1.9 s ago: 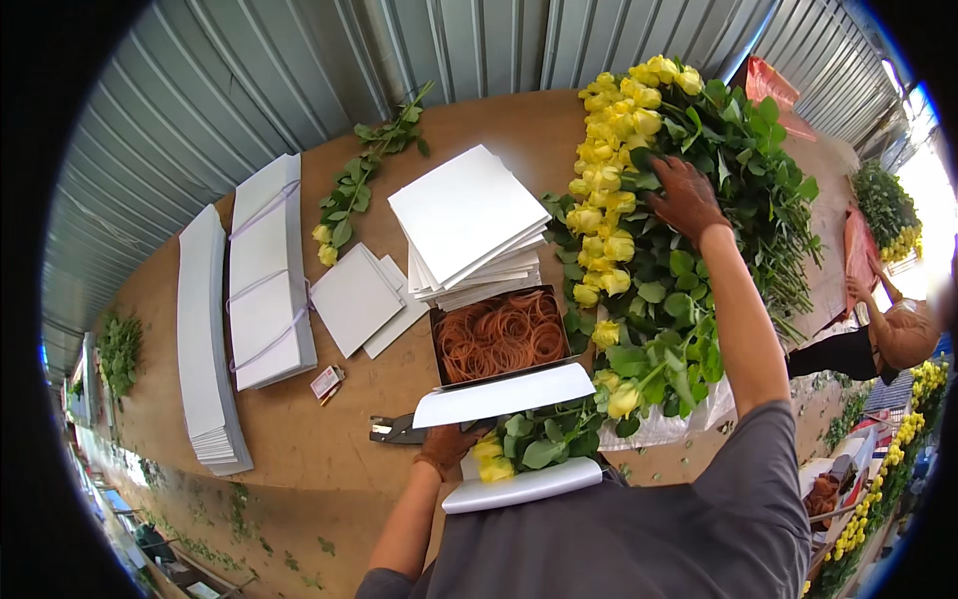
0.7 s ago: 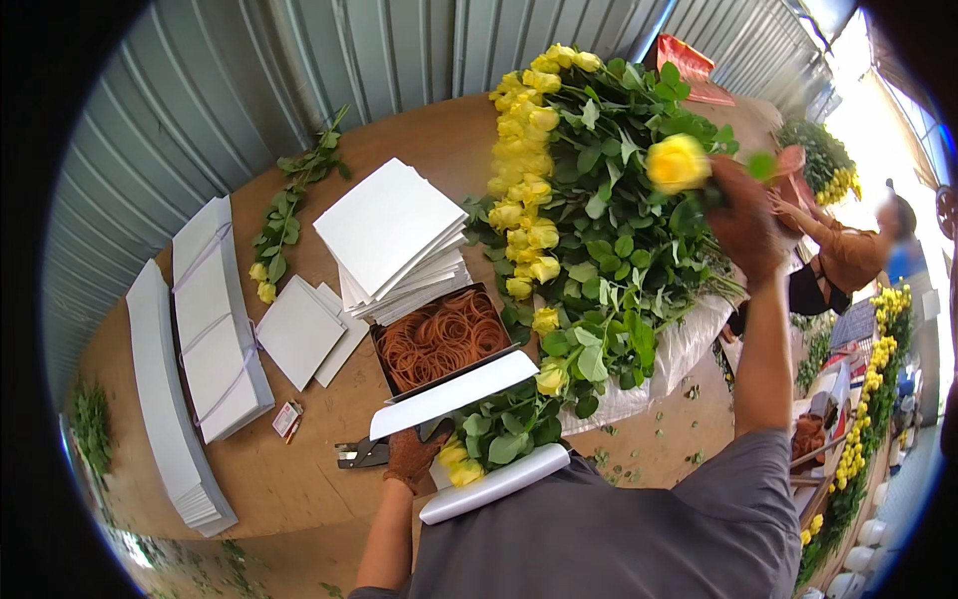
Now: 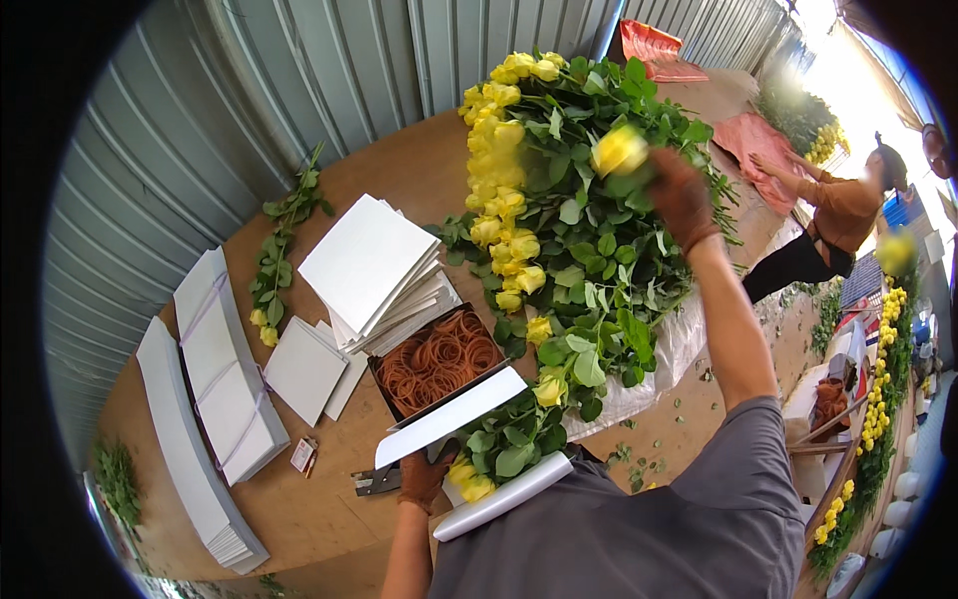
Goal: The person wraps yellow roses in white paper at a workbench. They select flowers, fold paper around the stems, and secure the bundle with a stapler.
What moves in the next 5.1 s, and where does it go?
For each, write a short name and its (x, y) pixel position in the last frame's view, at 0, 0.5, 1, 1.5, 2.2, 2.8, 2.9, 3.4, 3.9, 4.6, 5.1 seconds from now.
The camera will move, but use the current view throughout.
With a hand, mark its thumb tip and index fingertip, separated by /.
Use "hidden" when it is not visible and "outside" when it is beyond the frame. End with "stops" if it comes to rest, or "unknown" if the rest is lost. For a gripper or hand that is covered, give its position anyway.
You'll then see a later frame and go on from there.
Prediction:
yellow rose: (620, 151) (824, 184) (454, 429) (458, 441) hidden hidden hidden hidden hidden hidden hidden
yellow rose: (551, 391) (551, 391) (551, 391) (551, 391) (559, 389) (821, 80) (827, 56) (452, 209) (478, 182) stops
white paper wrapper: (479, 454) (481, 451) (504, 442) (501, 446) (489, 454) (480, 456) (481, 455) (467, 467) (470, 466) (466, 474) (472, 462)
left hand: (453, 456)/(429, 432) (458, 454)/(430, 428) (469, 443)/(431, 416) (473, 443)/(435, 420) (460, 454)/(444, 435) (455, 462)/(433, 436) (457, 461)/(436, 435) (451, 461)/(433, 443) (451, 469)/(430, 445) (450, 475)/(433, 453) (450, 463)/(434, 443)
right hand: (650, 179)/(638, 155) (787, 179)/(812, 145) (502, 427)/(469, 413) (485, 413)/(469, 405) (605, 346)/(586, 324) (786, 107)/(781, 93) (800, 79)/(798, 66) (522, 211)/(513, 201) (576, 250)/(576, 200) (602, 144)/(603, 119) (593, 172)/(600, 146)

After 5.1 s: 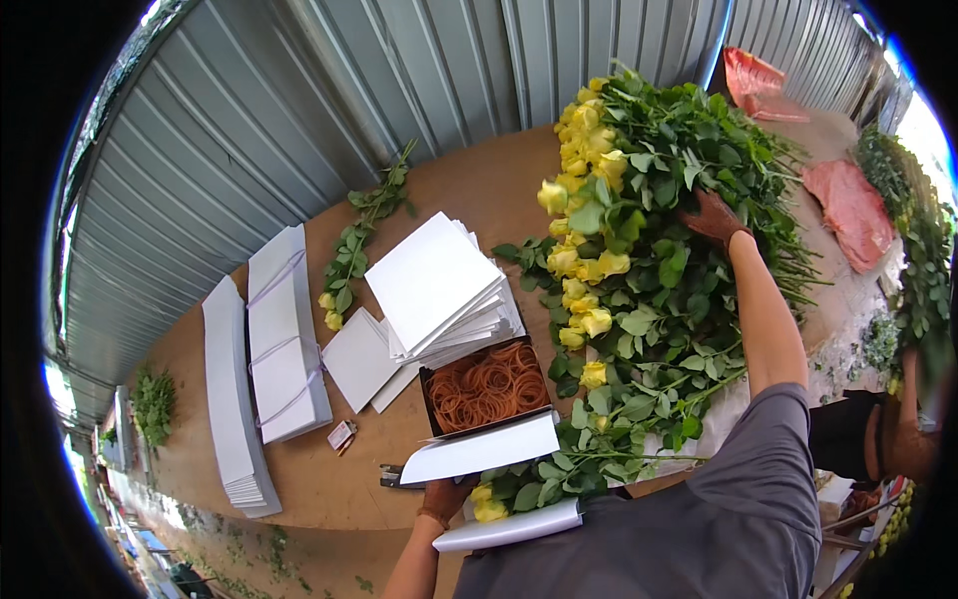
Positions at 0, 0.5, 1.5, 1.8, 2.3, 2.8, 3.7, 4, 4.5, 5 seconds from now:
yellow rose: hidden hidden hidden hidden hidden (626, 82) (808, 58) (542, 360) (462, 577) (464, 451)
white paper wrapper: (497, 482) (518, 474) (517, 476) (516, 477) (517, 477) (512, 481) (529, 477) (530, 477) (520, 471) (527, 469)
left hand: (476, 478)/(466, 456) (495, 468)/(478, 444) (492, 468)/(478, 449) (494, 469)/(478, 446) (492, 476)/(476, 449) (492, 477)/(475, 453) (495, 471)/(478, 446) (499, 475)/(478, 446) (490, 472)/(478, 446) (502, 470)/(488, 448)
right hand: (679, 215)/(690, 187) (609, 347)/(623, 306) (649, 301)/(656, 284) (660, 268)/(673, 226) (651, 198)/(662, 159) (653, 149)/(661, 128) (819, 111)/(814, 85) (630, 354)/(587, 321) (544, 568)/(496, 554) (508, 447)/(491, 431)

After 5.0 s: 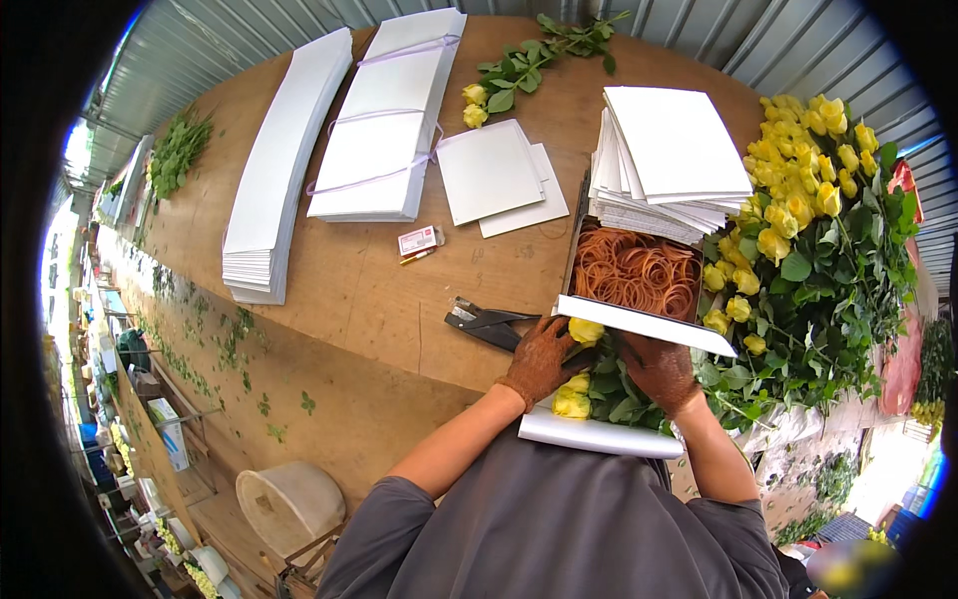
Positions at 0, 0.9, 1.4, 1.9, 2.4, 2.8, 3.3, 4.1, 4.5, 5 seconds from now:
white corrugated paper strip: hidden hidden hidden (382, 129) (364, 130) (317, 265) (293, 420) (601, 446) stops
white paper wrapper: (617, 377) (609, 378) (604, 384) (593, 439) (596, 431) (649, 325) stops
left hand: (586, 365)/(582, 335) (576, 368)/(574, 321) (574, 365)/(566, 312) (502, 300)/(485, 246) (383, 224)/(395, 203) (427, 393)/(432, 368) (314, 317)/(336, 299) (539, 378)/(537, 343) (557, 384)/(542, 346) (576, 407)/(609, 355)
right hand: (623, 347)/(619, 322) (610, 337)/(608, 317) (606, 355)/(607, 328) (609, 441)/(619, 398) (607, 432)/(621, 396) (509, 374)/(526, 309) (436, 518)/(407, 476) (784, 470)/(751, 471) (611, 393)/(621, 324) (599, 396)/(625, 325)

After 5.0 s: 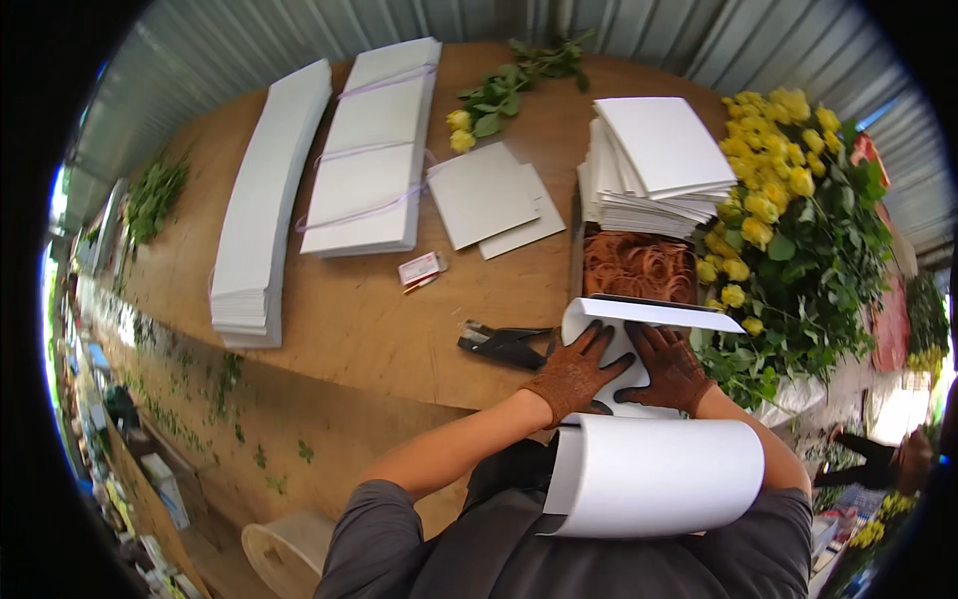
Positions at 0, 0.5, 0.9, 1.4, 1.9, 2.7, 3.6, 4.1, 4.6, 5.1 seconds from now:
white corrugated paper strip: (644, 434) (678, 370) (670, 383) (674, 377) (647, 363) (670, 364) (663, 346) (677, 353) (669, 349) (654, 413)
yellow rose: (735, 270) (735, 270) (735, 270) (796, 268) (598, 411) (584, 405) hidden hidden (599, 415) (598, 411)
yellow rose: (751, 325) (751, 325) (751, 325) (751, 325) (751, 325) (775, 317) (600, 395) hidden hidden hidden
yellow rose: hidden hidden hidden hidden hidden hidden hidden (715, 275) (768, 312) (592, 363)
left hand: (599, 410)/(625, 356) (583, 406)/(616, 362) (582, 418)/(610, 364) (591, 422)/(616, 368) (593, 392)/(613, 367) (578, 424)/(589, 394) (593, 420)/(605, 377) (583, 417)/(599, 378) (577, 409)/(605, 376) (583, 408)/(573, 336)
right hand: (620, 397)/(635, 326) (611, 429)/(607, 416) (676, 381)/(680, 366) (804, 309)/(806, 290) (627, 420)/(621, 411) (786, 334)/(788, 321) (629, 403)/(617, 393) (783, 298)/(788, 290) (826, 354)/(821, 330) (683, 386)/(672, 368)

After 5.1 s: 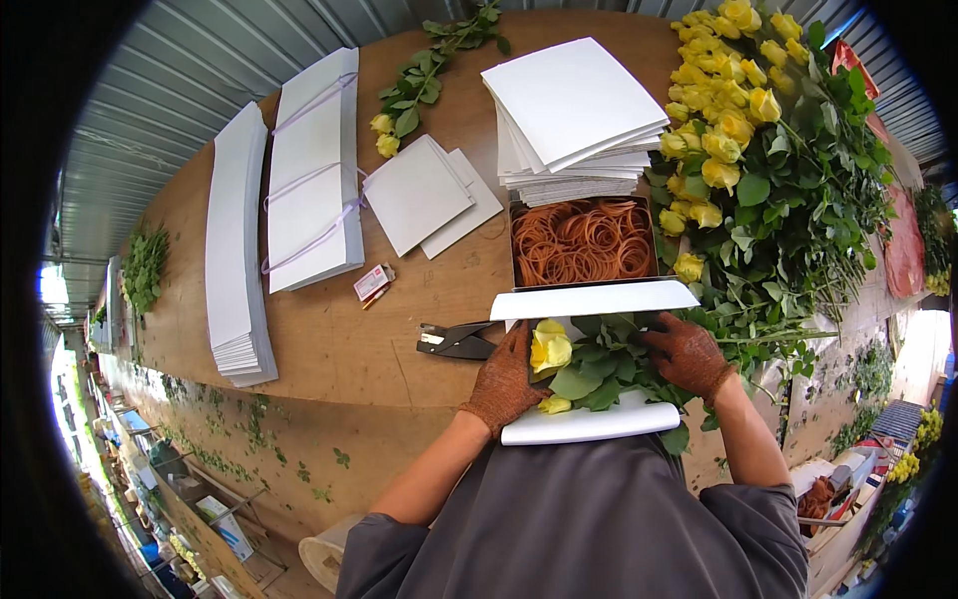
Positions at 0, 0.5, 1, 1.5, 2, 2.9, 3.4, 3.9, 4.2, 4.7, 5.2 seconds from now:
white corrugated paper strip: (591, 412) (585, 408) (588, 409) (590, 417) (585, 420) (585, 423) (595, 418) (594, 420) (598, 420) (611, 423) (624, 436)
yellow rose: hidden hidden (798, 129) (557, 358) (544, 345) hidden hidden hidden hidden hidden hidden
yellow rose: hidden hidden hidden hidden hidden (553, 389) (553, 328) (548, 329) (553, 326) (559, 322) (551, 315)
left hand: (550, 393)/(527, 321) (538, 393)/(555, 338) (553, 362)/(553, 336) (556, 361)/(531, 305) (553, 362)/(545, 319) (551, 362)/(548, 321) (562, 363)/(542, 319) (561, 354)/(537, 307) (560, 352)/(539, 305) (566, 352)/(547, 304) (566, 350)/(548, 301)
right hand: (656, 357)/(641, 339) (689, 347)/(679, 326) (813, 156)/(812, 138) (601, 367)/(583, 341) (590, 354)/(573, 332) (637, 373)/(607, 359) (596, 322)/(578, 301) (603, 358)/(595, 326) (681, 441)/(689, 430) (709, 489)/(696, 477) (742, 394)/(736, 389)

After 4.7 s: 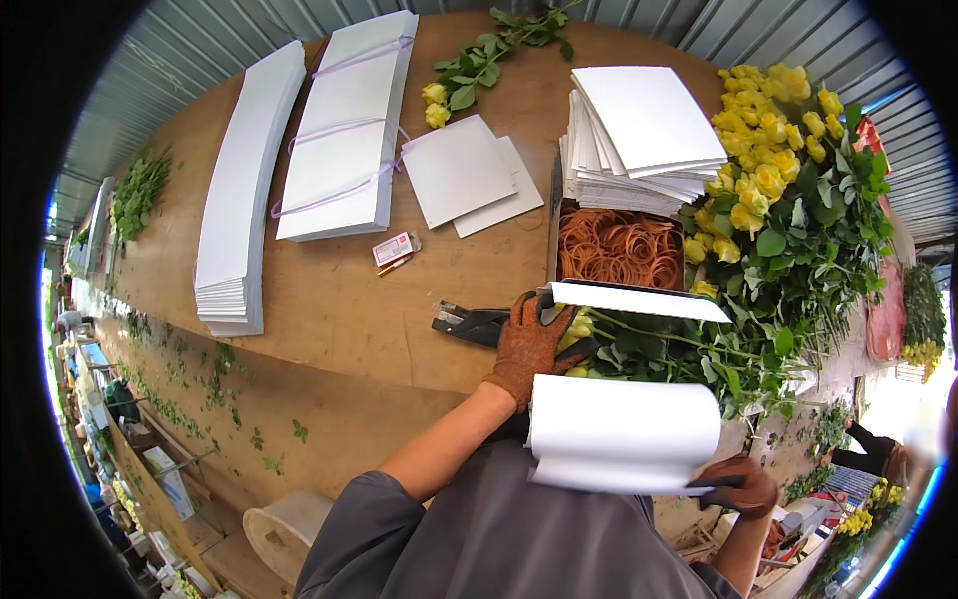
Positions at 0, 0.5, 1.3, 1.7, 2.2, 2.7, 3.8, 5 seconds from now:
white corrugated paper strip: (621, 427) (630, 442) (604, 312) (622, 298) (596, 301) (607, 311) (602, 295) (617, 291)
yellow rose: hidden hidden hidden hidden (755, 204) (801, 227) (574, 398) hidden
yellow rose: hidden hidden hidden hidden (770, 219) (770, 219) (770, 219) (598, 375)
left hand: (583, 353)/(572, 304) (585, 351)/(576, 301) (561, 340)/(552, 300) (582, 406)/(600, 351) (570, 407)/(594, 354) (575, 407)/(602, 351) (569, 413)/(582, 363) (575, 413)/(601, 350)
right hand: (706, 499)/(695, 487) (742, 415)/(735, 410) (611, 386)/(633, 316) (607, 375)/(628, 326) (648, 405)/(640, 391) (811, 258)/(812, 236) (737, 267)/(734, 259) (616, 393)/(610, 379)

